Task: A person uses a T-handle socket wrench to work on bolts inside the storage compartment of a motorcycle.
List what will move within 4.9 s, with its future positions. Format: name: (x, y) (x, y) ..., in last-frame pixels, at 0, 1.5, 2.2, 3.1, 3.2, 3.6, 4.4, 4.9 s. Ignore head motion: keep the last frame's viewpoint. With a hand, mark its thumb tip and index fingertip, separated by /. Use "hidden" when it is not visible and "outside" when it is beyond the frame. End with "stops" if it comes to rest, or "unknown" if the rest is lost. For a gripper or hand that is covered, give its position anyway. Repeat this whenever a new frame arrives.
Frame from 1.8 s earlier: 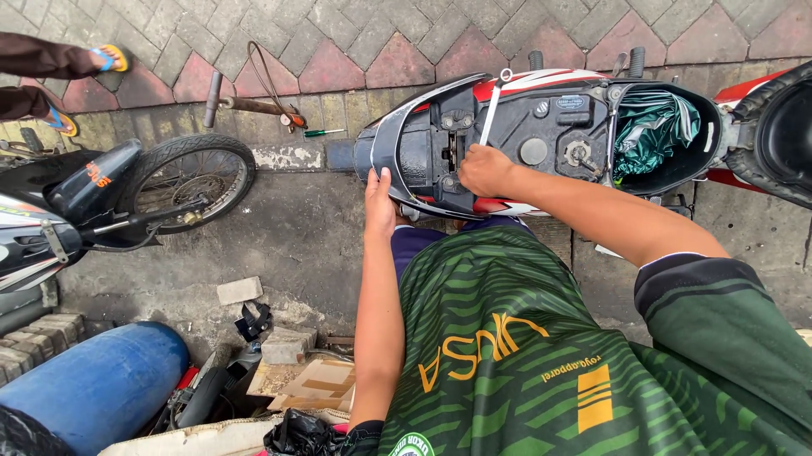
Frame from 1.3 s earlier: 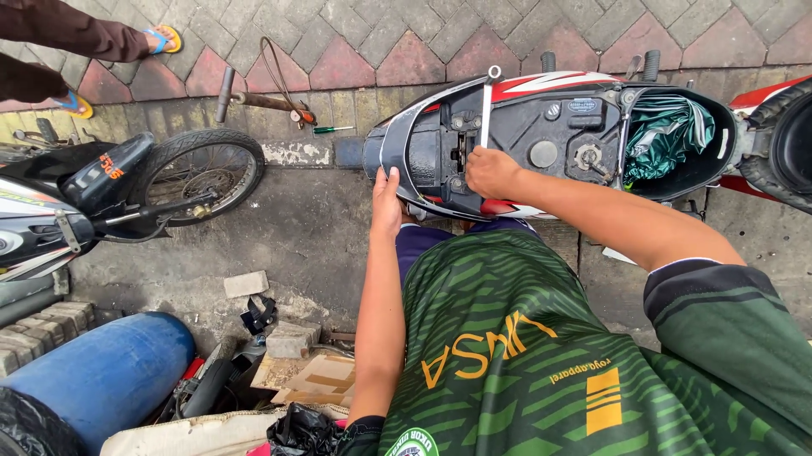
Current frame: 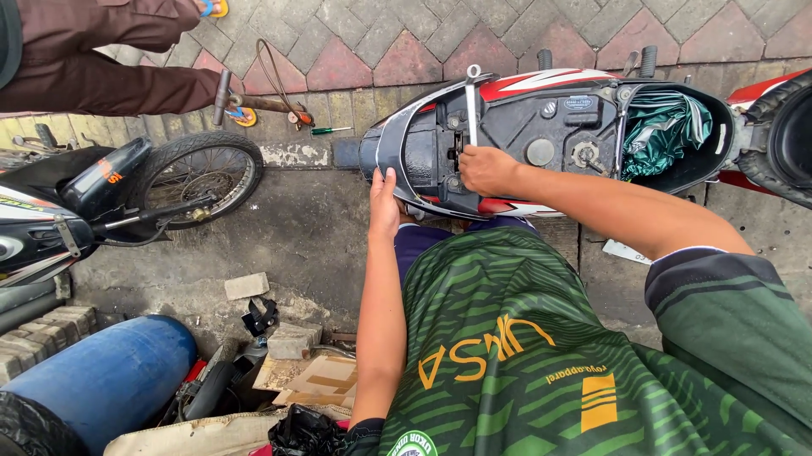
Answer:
silver double-ended ring wrench: (473, 124) (520, 216) (524, 141) (520, 204) (520, 211) (529, 146) (532, 157) (534, 165)
left hand: (384, 177)/(385, 168) (386, 172)/(389, 164) (383, 169)/(383, 157) (383, 163)/(389, 157) (382, 162)/(389, 154) stops
right hand: (465, 179)/(470, 176) (477, 184)/(480, 195) (478, 177)/(476, 170) (484, 179)/(484, 180) (481, 179)/(486, 176) (476, 182)/(471, 176) (472, 183)/(470, 192) (475, 180)/(476, 178)

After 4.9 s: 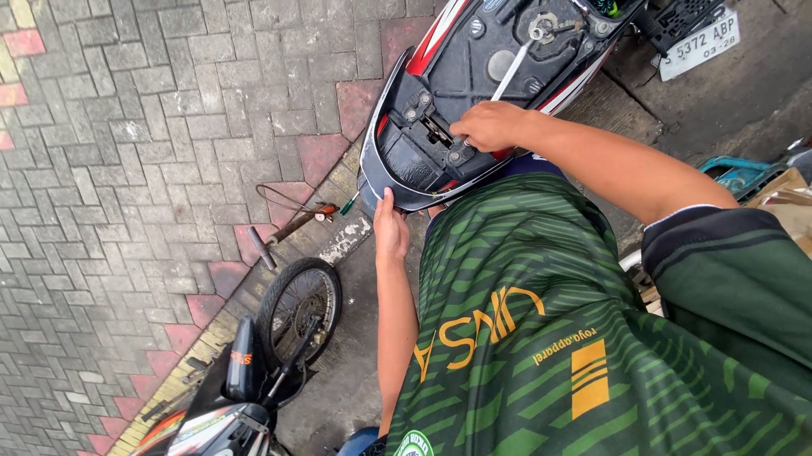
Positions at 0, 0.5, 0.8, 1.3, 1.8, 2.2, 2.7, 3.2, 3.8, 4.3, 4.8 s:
silver double-ended ring wrench: (506, 80) (512, 153) (543, 132) (513, 84) (489, 75) (520, 151) (473, 58) (413, 48) (460, 130) (422, 44) (462, 87)
right hand: (471, 138)/(470, 136) (469, 143)/(471, 140) (478, 136)/(483, 137) (472, 139)/(470, 136) (473, 139)/(468, 139) (474, 135)/(481, 139) (427, 109)/(430, 110) (413, 114)/(403, 121) (417, 110)/(415, 107) (414, 110)/(401, 113) (410, 120)/(410, 112)

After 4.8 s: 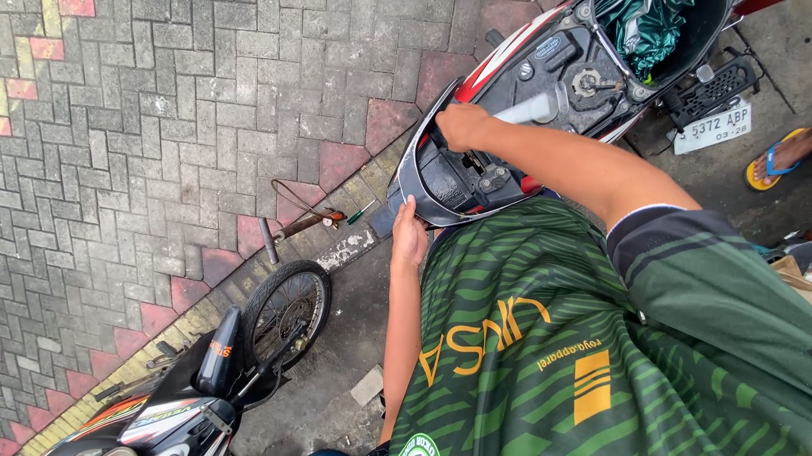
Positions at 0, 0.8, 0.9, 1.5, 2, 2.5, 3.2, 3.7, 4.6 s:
silver double-ended ring wrench: (505, 117) (470, 67) (458, 68) (466, 69) (473, 71) (496, 169) (492, 77) (510, 111) (520, 107)
left hand: (407, 203)/(414, 203) (407, 199)/(413, 199) (407, 199)/(413, 200) (408, 195)/(402, 202) (403, 199)/(410, 202) (402, 195)/(411, 200) (404, 197)/(412, 203) (415, 194)/(415, 200) (422, 188)/(401, 201)
right hand: (450, 138)/(451, 131) (453, 128)/(439, 131) (448, 133)/(439, 135) (457, 122)/(459, 117) (453, 130)/(441, 129) (455, 133)/(459, 147) (456, 130)/(442, 128) (451, 131)/(445, 131) (472, 120)/(468, 125)

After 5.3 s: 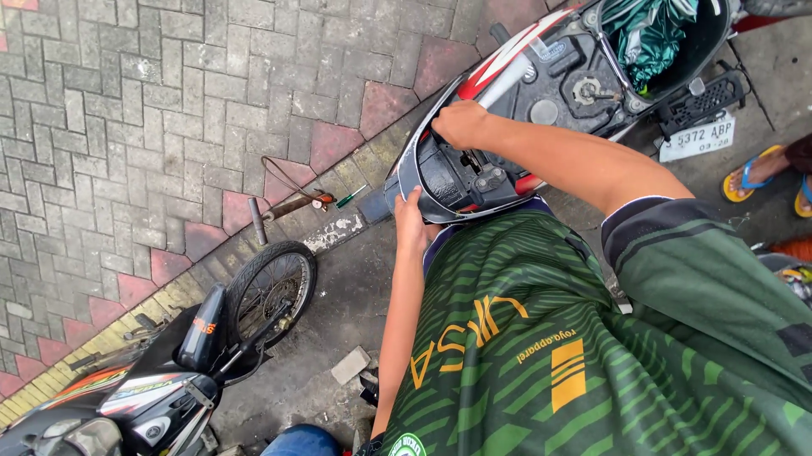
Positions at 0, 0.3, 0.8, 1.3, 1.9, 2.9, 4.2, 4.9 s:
silver double-ended ring wrench: (492, 92) (485, 173) (493, 80) (500, 80) (508, 80) hidden (564, 238) (559, 164)
left hand: (416, 187)/(412, 189) (419, 186)/(416, 187) (420, 185)/(416, 189) (421, 183)/(415, 185) (418, 182)/(410, 183) (427, 185)/(419, 185) (515, 200)/(523, 195) (394, 214)/(388, 208)
right hand: (451, 132)/(444, 127) (456, 133)/(459, 135) (455, 130)/(456, 127) (453, 138)/(456, 134) (461, 127)/(463, 125) (469, 140)/(469, 126) (527, 208)/(529, 210) (557, 167)/(567, 170)

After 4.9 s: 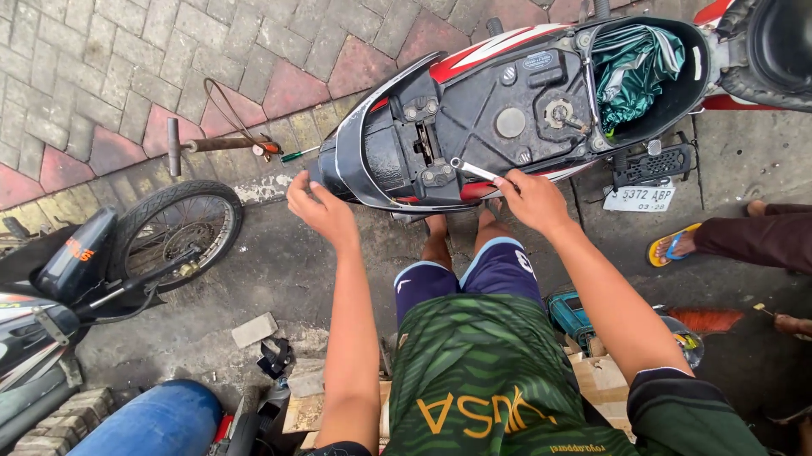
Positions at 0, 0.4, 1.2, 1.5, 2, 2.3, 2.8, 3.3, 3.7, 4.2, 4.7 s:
silver double-ended ring wrench: (502, 182) (497, 180) (485, 147) (456, 218) (502, 152) (483, 133) (477, 202) (479, 204) (490, 142) (467, 117) (493, 170)
left hand: (312, 184)/(307, 175) (326, 172)/(330, 176) (327, 167)/(336, 169) (325, 169)/(331, 173) (325, 168)/(331, 171) (326, 168)/(332, 171) (325, 166)/(329, 168) (328, 169)/(330, 174) (327, 170)/(330, 174) (324, 176)/(334, 174) (327, 172)/(327, 172)
right hand: (499, 184)/(508, 191) (491, 182)/(505, 184) (472, 150)/(491, 150) (454, 214)/(450, 236) (492, 149)/(484, 149) (462, 152)/(469, 145) (466, 201)/(473, 207) (474, 198)/(466, 207) (464, 158)/(473, 155) (449, 155)/(455, 144) (455, 175)/(475, 184)

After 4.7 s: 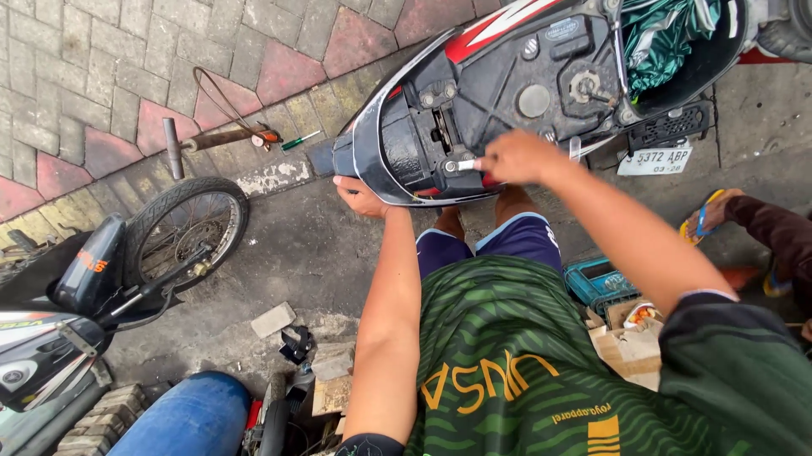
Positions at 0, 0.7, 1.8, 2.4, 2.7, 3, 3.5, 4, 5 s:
silver double-ended ring wrench: (514, 158) (473, 217) (497, 135) (493, 201) (510, 164) (502, 121) (469, 221) (532, 188) (497, 174)
left hand: (338, 174)/(337, 173) (336, 178)/(341, 177) (340, 177)/(339, 178) (337, 178)/(336, 178) (337, 174)/(338, 174) (337, 174)/(337, 174) (336, 175)/(336, 176) (381, 189)/(339, 195) (413, 193)/(361, 189)
right hand: (474, 166)/(495, 173) (468, 206)/(458, 212) (462, 157)/(482, 151) (471, 187)/(469, 203) (476, 165)/(478, 167) (467, 150)/(473, 149) (462, 183)/(454, 203) (498, 172)/(498, 174) (447, 171)/(460, 181)

